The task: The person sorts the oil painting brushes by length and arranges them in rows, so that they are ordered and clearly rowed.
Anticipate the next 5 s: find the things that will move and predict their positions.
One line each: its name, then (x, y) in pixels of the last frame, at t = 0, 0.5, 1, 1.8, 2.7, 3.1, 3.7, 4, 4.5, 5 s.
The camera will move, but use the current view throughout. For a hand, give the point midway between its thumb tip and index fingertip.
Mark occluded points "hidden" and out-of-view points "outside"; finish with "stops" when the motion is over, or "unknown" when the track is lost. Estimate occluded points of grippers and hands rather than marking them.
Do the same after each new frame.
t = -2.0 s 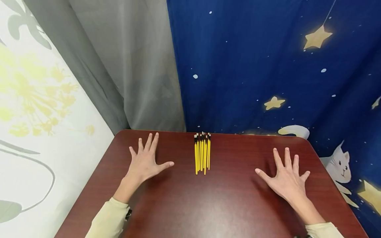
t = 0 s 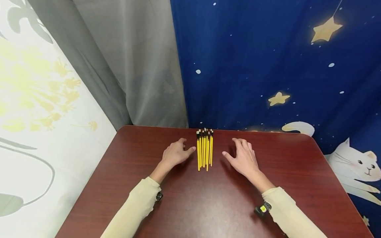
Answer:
yellow paintbrush with wide bristles: (198, 151) (198, 151) (198, 151) (198, 151) (199, 151) (198, 151) (197, 151) (197, 151) (194, 149) (184, 144)
yellow paintbrush with wide bristles: (201, 149) (201, 149) (201, 149) (201, 149) (201, 148) (201, 148) (200, 148) (200, 149) (200, 148) (191, 145)
left hand: (187, 144) (190, 139) (191, 143) (191, 145) (192, 145) (192, 144) (193, 145) (193, 144) (189, 144) (179, 141)
right hand: (225, 146) (214, 142) (206, 143) (203, 149) (204, 149) (204, 148) (202, 150) (202, 150) (201, 148) (191, 148)

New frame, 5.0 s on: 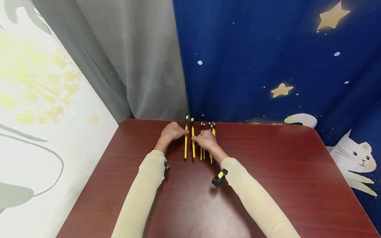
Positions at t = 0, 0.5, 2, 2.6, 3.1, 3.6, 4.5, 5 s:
yellow paintbrush with wide bristles: (186, 138) (177, 137) (179, 140) (179, 140) (178, 142) (176, 144) (180, 137) (180, 137)
yellow paintbrush with wide bristles: (193, 138) (186, 137) (182, 140) (182, 141) (180, 143) (179, 144) (182, 133) (182, 133)
left hand: (181, 135) (173, 133) (174, 135) (174, 136) (174, 133) (177, 134) (190, 133) (196, 139)
right hand: (193, 142) (185, 141) (181, 142) (181, 143) (181, 143) (195, 137) (212, 138) (208, 140)

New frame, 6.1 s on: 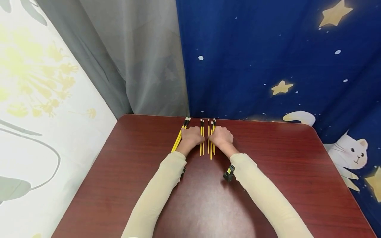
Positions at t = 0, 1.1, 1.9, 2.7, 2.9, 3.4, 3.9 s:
yellow paintbrush with medium bristles: (201, 138) (200, 134) (194, 132) (173, 153) (167, 158) (160, 173) (159, 179)
long yellow paintbrush with medium bristles: (211, 140) (210, 137) (215, 141) (198, 159) (190, 164) (177, 175) (174, 181)
left hand: (197, 139) (196, 138) (188, 135) (167, 157) (161, 163) (155, 176) (153, 183)
right hand: (209, 138) (210, 135) (211, 138) (191, 158) (185, 162) (174, 173) (171, 177)

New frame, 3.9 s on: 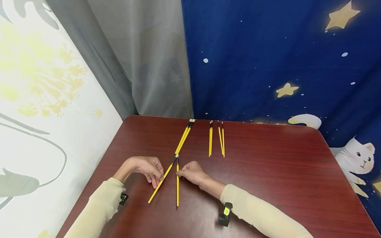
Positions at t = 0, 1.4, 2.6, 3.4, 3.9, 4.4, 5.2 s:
yellow paintbrush with medium bristles: (163, 178) (168, 184) (178, 167) stops
long yellow paintbrush with medium bristles: (177, 180) (173, 187) (182, 168) stops
left hand: (157, 183) (161, 184) (178, 146) (202, 138) (209, 142) (216, 142) (217, 143)
right hand: (175, 177) (173, 180) (205, 154) (220, 144) (222, 142) (221, 139) (222, 138)

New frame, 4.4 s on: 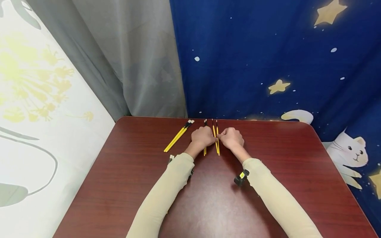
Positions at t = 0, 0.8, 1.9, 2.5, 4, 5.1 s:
yellow paintbrush with small bristles: (215, 138) (215, 137) (215, 137) (217, 136) (235, 137) (236, 137)
yellow paintbrush with small bristles: (218, 138) (218, 137) (220, 137) (225, 135) (240, 136) (239, 137)
left hand: (210, 140) (212, 142) (213, 140) (215, 141) (232, 142) (234, 144)
right hand: (216, 137) (217, 137) (219, 137) (222, 135) (238, 136) (238, 138)

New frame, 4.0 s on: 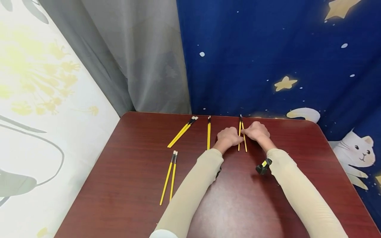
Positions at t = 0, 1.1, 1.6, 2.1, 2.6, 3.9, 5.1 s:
left hand: (236, 139) (237, 141) (237, 142) (225, 132) (202, 130) (201, 135) (201, 136)
right hand: (242, 134) (242, 136) (241, 134) (238, 130) (214, 135) (206, 139) (209, 141)

